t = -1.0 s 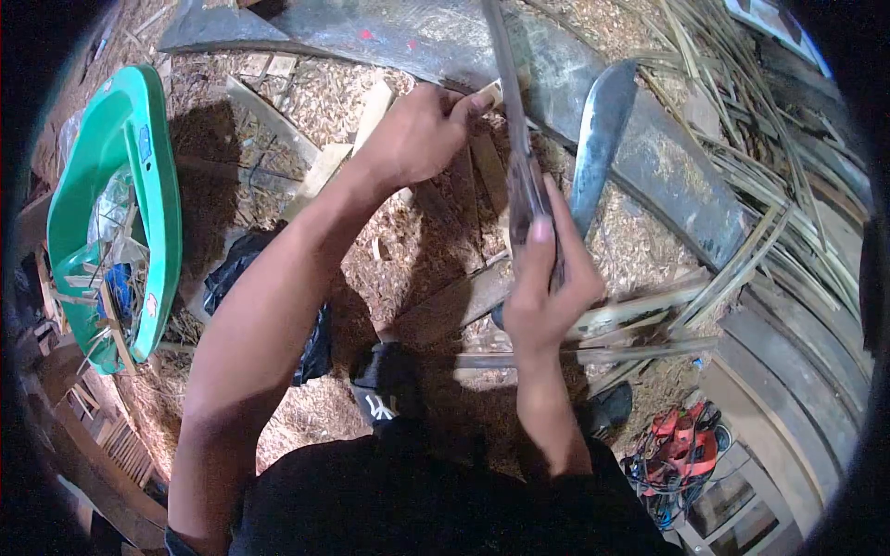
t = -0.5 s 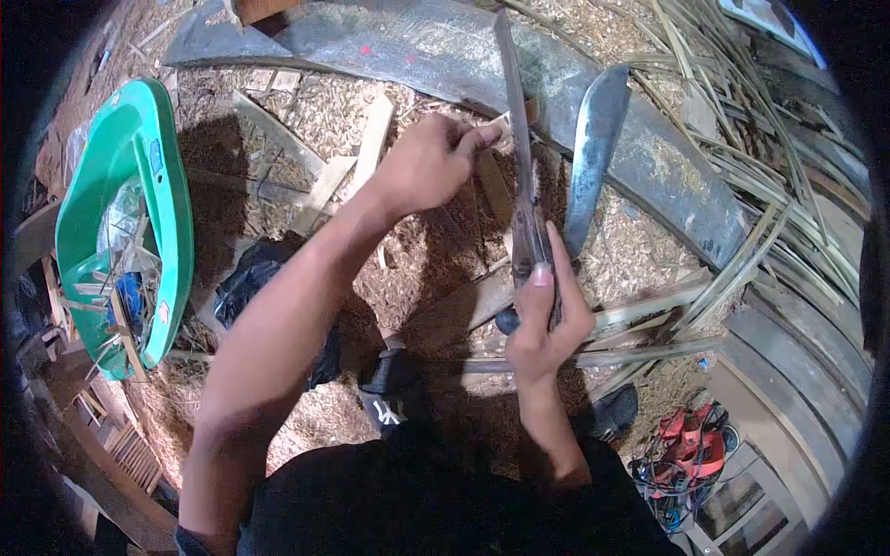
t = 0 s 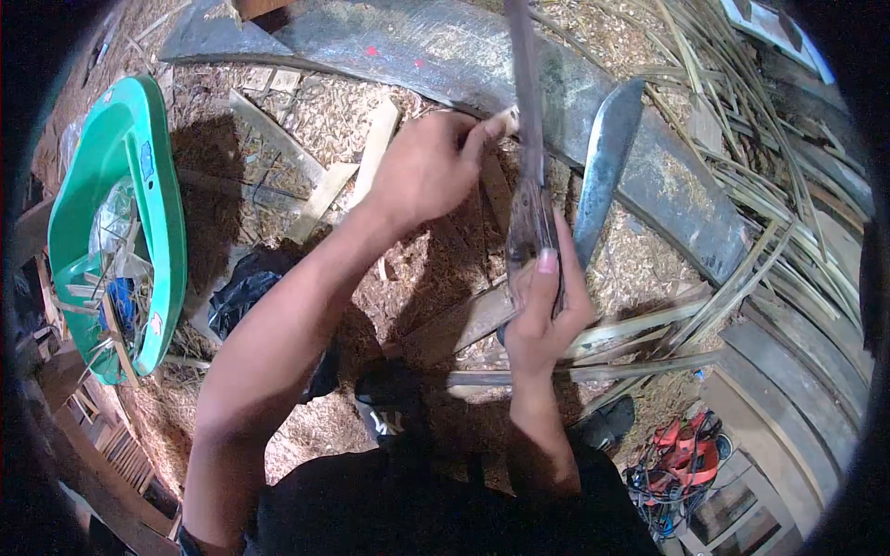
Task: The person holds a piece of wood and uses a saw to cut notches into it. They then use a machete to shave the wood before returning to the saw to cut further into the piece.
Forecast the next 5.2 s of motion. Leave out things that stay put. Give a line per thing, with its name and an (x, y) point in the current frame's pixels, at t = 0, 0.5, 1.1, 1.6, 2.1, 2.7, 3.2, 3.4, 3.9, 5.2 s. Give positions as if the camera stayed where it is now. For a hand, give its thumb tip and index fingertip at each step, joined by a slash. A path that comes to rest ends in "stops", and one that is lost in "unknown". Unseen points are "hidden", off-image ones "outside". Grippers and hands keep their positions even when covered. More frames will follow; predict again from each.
hand saw with wooden handle: (531, 156) (522, 161) (527, 183) (527, 213) (521, 172) (524, 183) (529, 199) (527, 233) (537, 207) (571, 218)
small wood strip with dark patch: (492, 128) (468, 104) (466, 99) (475, 116) (474, 116) (480, 113) (478, 111) (480, 109) (473, 104) (464, 127)
left hand: (495, 130)/(473, 142) (472, 101)/(451, 117) (481, 95)/(453, 129) (481, 109)/(466, 123) (484, 112)/(464, 130) (489, 111)/(473, 131) (490, 114)/(471, 136) (489, 101)/(470, 116) (486, 106)/(458, 135) (449, 138)/(414, 164)
right hand: (544, 254)/(549, 215) (557, 252)/(560, 208) (555, 274)/(560, 229) (541, 304)/(547, 267) (544, 271)/(551, 228) (543, 273)/(547, 233) (550, 289)/(556, 243) (546, 309)/(555, 262) (561, 296)/(564, 260) (603, 331)/(613, 282)

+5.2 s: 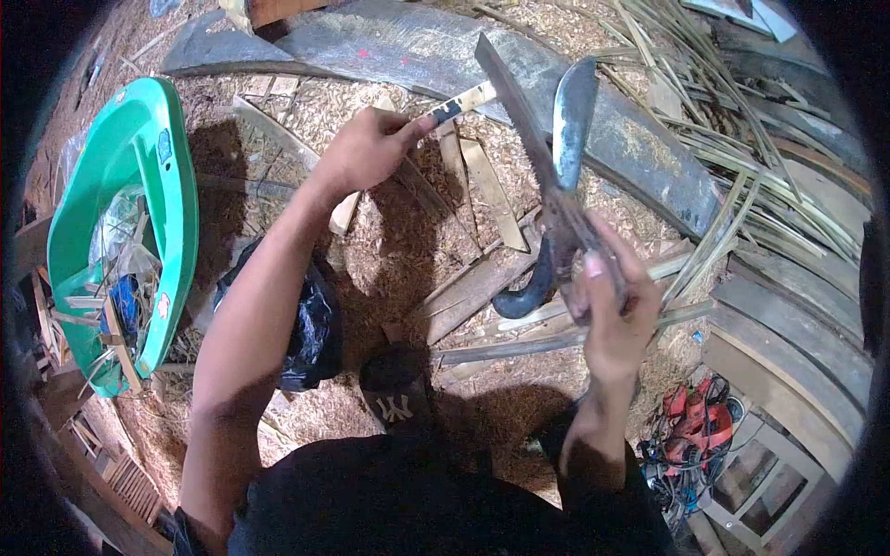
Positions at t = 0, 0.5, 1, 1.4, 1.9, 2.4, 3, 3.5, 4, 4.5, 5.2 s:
hand saw with wooden handle: (542, 164) (558, 144) (588, 126) (589, 114) (548, 154) (506, 119) (490, 121) stops
small wood strip with dark patch: (445, 111) (443, 106) (445, 105) (425, 103) (420, 115) (426, 106) (427, 106) (429, 103) (424, 95) (433, 99) (432, 98)
left hand: (433, 120)/(404, 149) (434, 101)/(395, 154) (426, 123)/(392, 158) (414, 127)/(387, 153) (424, 145)/(391, 153) (415, 115)/(392, 162) (425, 107)/(411, 161) (435, 97)/(415, 140) (434, 87)/(411, 138) (446, 92)/(416, 144) (443, 94)/(419, 140)
right hand: (588, 258)/(588, 217) (624, 208)/(614, 173) (652, 178)/(638, 131) (659, 214)/(656, 131) (586, 242)/(582, 267) (569, 181)/(562, 230) (549, 188)/(549, 234) (543, 189)/(545, 235) (546, 195)/(544, 238) (548, 185)/(545, 232) (544, 196)/(538, 240)

